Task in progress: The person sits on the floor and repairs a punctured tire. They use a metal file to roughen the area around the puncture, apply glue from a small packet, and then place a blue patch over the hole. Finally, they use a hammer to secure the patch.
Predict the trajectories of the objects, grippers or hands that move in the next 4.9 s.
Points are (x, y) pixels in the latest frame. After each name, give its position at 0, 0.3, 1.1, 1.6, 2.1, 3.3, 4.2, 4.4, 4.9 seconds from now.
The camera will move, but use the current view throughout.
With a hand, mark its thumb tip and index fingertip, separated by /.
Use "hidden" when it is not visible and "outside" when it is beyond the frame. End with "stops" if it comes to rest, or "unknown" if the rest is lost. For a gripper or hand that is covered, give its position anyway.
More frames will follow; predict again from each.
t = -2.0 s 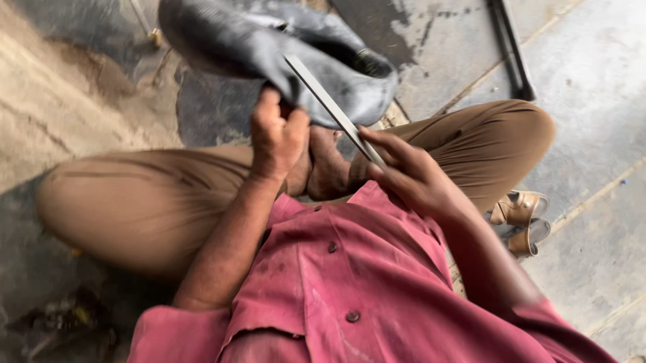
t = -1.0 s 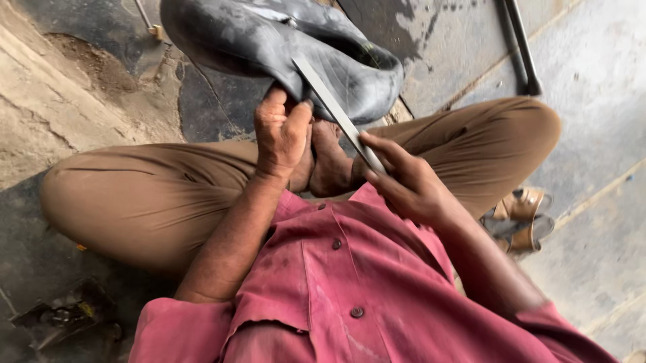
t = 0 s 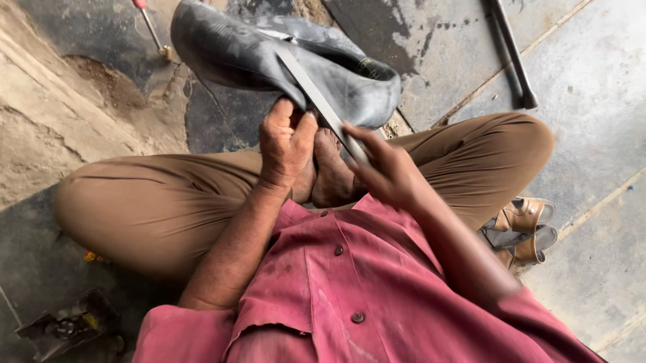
black rubber inner tube: (285, 65) (288, 62) (283, 64) (303, 23) (294, 77) stops
flat metal file: (323, 106) (340, 125) (317, 78) (431, 42) (196, 172) (54, 347) outside stops
red and yellow glue tube: (91, 257) (91, 257) (91, 257) (91, 257) (91, 257) (91, 257) (66, 283) (148, 202) (272, 128)
small dark cap: hidden hidden hidden hidden (98, 317) hidden hidden (165, 210) hidden
left hand: (312, 111)/(310, 103) (310, 112)/(307, 100) (309, 109)/(309, 93) (271, 61)/(271, 61) (210, 171)/(219, 158) (129, 281)/(122, 289) (67, 276)/(60, 286) (146, 201)/(139, 207) (261, 124)/(255, 124)
right hand: (352, 160)/(348, 117) (371, 177)/(364, 136) (342, 127)/(339, 92) (417, 139)/(427, 100) (270, 199)/(258, 163) (290, 177)/(279, 156) (292, 171)/(285, 150) (249, 176)/(233, 144) (269, 136)/(268, 132)

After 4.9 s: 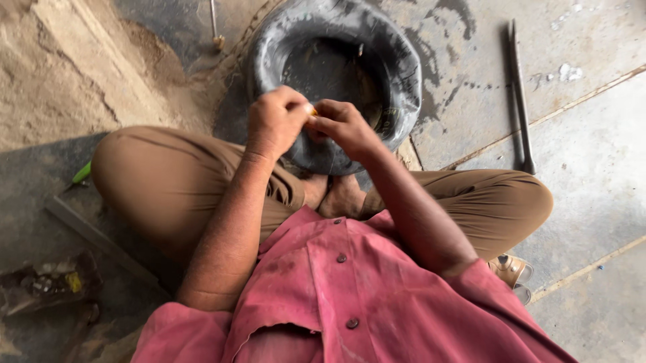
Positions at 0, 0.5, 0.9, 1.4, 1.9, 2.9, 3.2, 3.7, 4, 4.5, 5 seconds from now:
red and yellow glue tube: (312, 113) (308, 116) (380, 95) (392, 91) (390, 99) (395, 91) (379, 93) (368, 92) (366, 94) (367, 94) (374, 95)
small dark cap: hidden hidden hidden hidden (375, 113) (366, 106) (363, 104) (351, 100) (349, 98) stops
left hand: (309, 104)/(302, 102) (278, 73)/(274, 72) (306, 99)/(271, 61) (328, 92)/(316, 57) (334, 93)/(340, 78) (333, 96)/(339, 85) (338, 98)/(339, 88) (352, 110)/(344, 97) (347, 105)/(343, 100) (346, 104)/(340, 99) (342, 98)/(339, 100)
right hand: (309, 118)/(306, 116) (315, 122)/(312, 117) (389, 95)/(384, 95) (396, 95)/(393, 94) (398, 99)/(396, 94) (398, 94)/(395, 88) (389, 95)/(387, 91) (373, 101)/(375, 89) (370, 103)/(374, 88) (371, 102)/(375, 90) (377, 103)/(381, 93)

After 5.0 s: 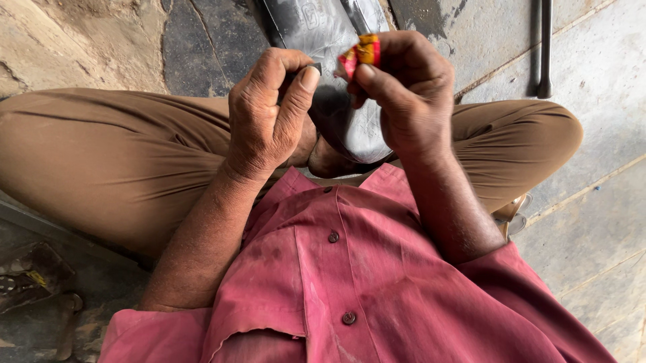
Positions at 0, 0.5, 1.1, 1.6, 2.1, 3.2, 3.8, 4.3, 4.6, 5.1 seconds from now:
red and yellow glue tube: (359, 55) (353, 94) (349, 92) (344, 93) (341, 92) (339, 93) (330, 93) (331, 92) (333, 87) (446, 79)
small dark cap: (316, 69) (307, 69) (308, 71) (307, 71) (305, 70) (298, 69) (298, 68) hidden hidden hidden
left hand: (312, 69)/(308, 68) (297, 64)/(297, 79) (299, 66)/(297, 80) (298, 68)/(297, 78) (297, 67)/(294, 79) (292, 66)/(287, 78) (292, 67)/(287, 78) (291, 67)/(287, 76) (288, 64)/(284, 73) (264, 13)/(261, 30)
right hand: (365, 71)/(369, 53) (356, 105)/(364, 87) (351, 103)/(362, 90) (343, 96)/(355, 89) (342, 93)/(350, 82) (340, 93)/(335, 76) (328, 91)/(332, 85) (326, 87)/(332, 84) (332, 82)/(337, 80) (449, 81)/(451, 62)

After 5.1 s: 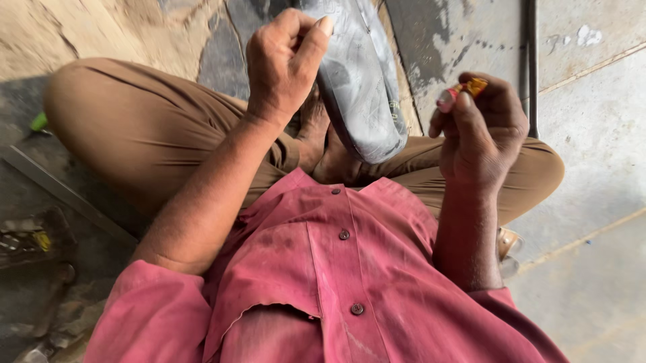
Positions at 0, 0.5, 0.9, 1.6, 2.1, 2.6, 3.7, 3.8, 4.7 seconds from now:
black rubber inner tube: (353, 76) (382, 44) (209, 68) (64, 92) stops
red and yellow glue tube: (461, 92) (506, 121) (454, 103) (308, 67) (294, 85) (286, 83) (261, 84) (261, 83) (262, 94)
small dark cap: hidden hidden (213, 111) (106, 213) (245, 140) hidden hidden hidden hidden
left hand: (329, 21)/(320, 36) outside (214, 121)/(210, 115) (101, 222)/(101, 208) (213, 152)/(198, 111) (281, 95)/(261, 72) (259, 105)/(215, 111) (259, 102)/(214, 111) (271, 126)/(227, 104)
right hand: (464, 94)/(466, 79) (507, 125)/(512, 109) (456, 109)/(457, 90) (322, 81)/(309, 53) (316, 91)/(311, 69) (304, 87)/(298, 61) (275, 113)/(274, 58) (272, 111)/(274, 58) (278, 111)/(273, 70)

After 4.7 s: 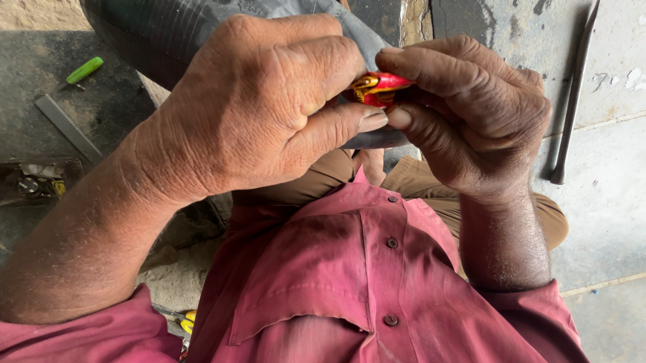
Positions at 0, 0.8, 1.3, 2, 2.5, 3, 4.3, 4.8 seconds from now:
red and yellow glue tube: (378, 87) (388, 84) (386, 76) (379, 82) (383, 79) (381, 76) (405, 118) (531, 156)
left hand: (379, 124)/(339, 88) (370, 103)/(338, 84) (370, 95)/(331, 84) (354, 82)/(326, 85) (336, 72)/(323, 79) (332, 74)/(323, 81) (352, 193)/(372, 187) (456, 212)/(494, 180)
right hand: (384, 108)/(400, 64) (381, 96)/(404, 75) (377, 87)/(401, 74) (396, 78)/(396, 66) (393, 73)/(394, 64) (394, 68)/(395, 62) (416, 126)/(428, 118) (548, 177)/(567, 150)

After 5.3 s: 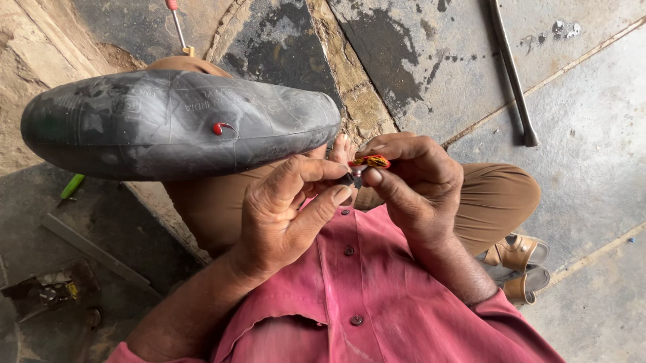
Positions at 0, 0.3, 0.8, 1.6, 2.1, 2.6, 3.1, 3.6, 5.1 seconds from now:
black rubber inner tube: (182, 124) (182, 124) (182, 124) (182, 124) (182, 124) (182, 124) (182, 124) (182, 124) (211, 153)
red and yellow glue tube: (370, 162) (363, 158) (372, 145) (369, 150) (352, 167) (83, 270) (94, 303) stops
small dark cap: (346, 180) (348, 169) (353, 155) (350, 159) (334, 177) (74, 278) (75, 292) (76, 306) (76, 306)
left hand: (344, 193)/(339, 173) (350, 178)/(337, 163) (358, 166)/(345, 138) (349, 175)/(327, 157) (340, 199)/(306, 168) (106, 278)/(80, 271) (109, 249)/(99, 242) (179, 230)/(161, 224) (176, 191)/(184, 218)
right hand: (372, 174)/(380, 157) (367, 174)/(373, 154) (375, 162)/(377, 143) (366, 166)/(374, 153) (368, 172)/(371, 162) (369, 131)/(361, 124) (355, 138)/(356, 134) (299, 169)/(294, 146) (246, 262)/(221, 193)

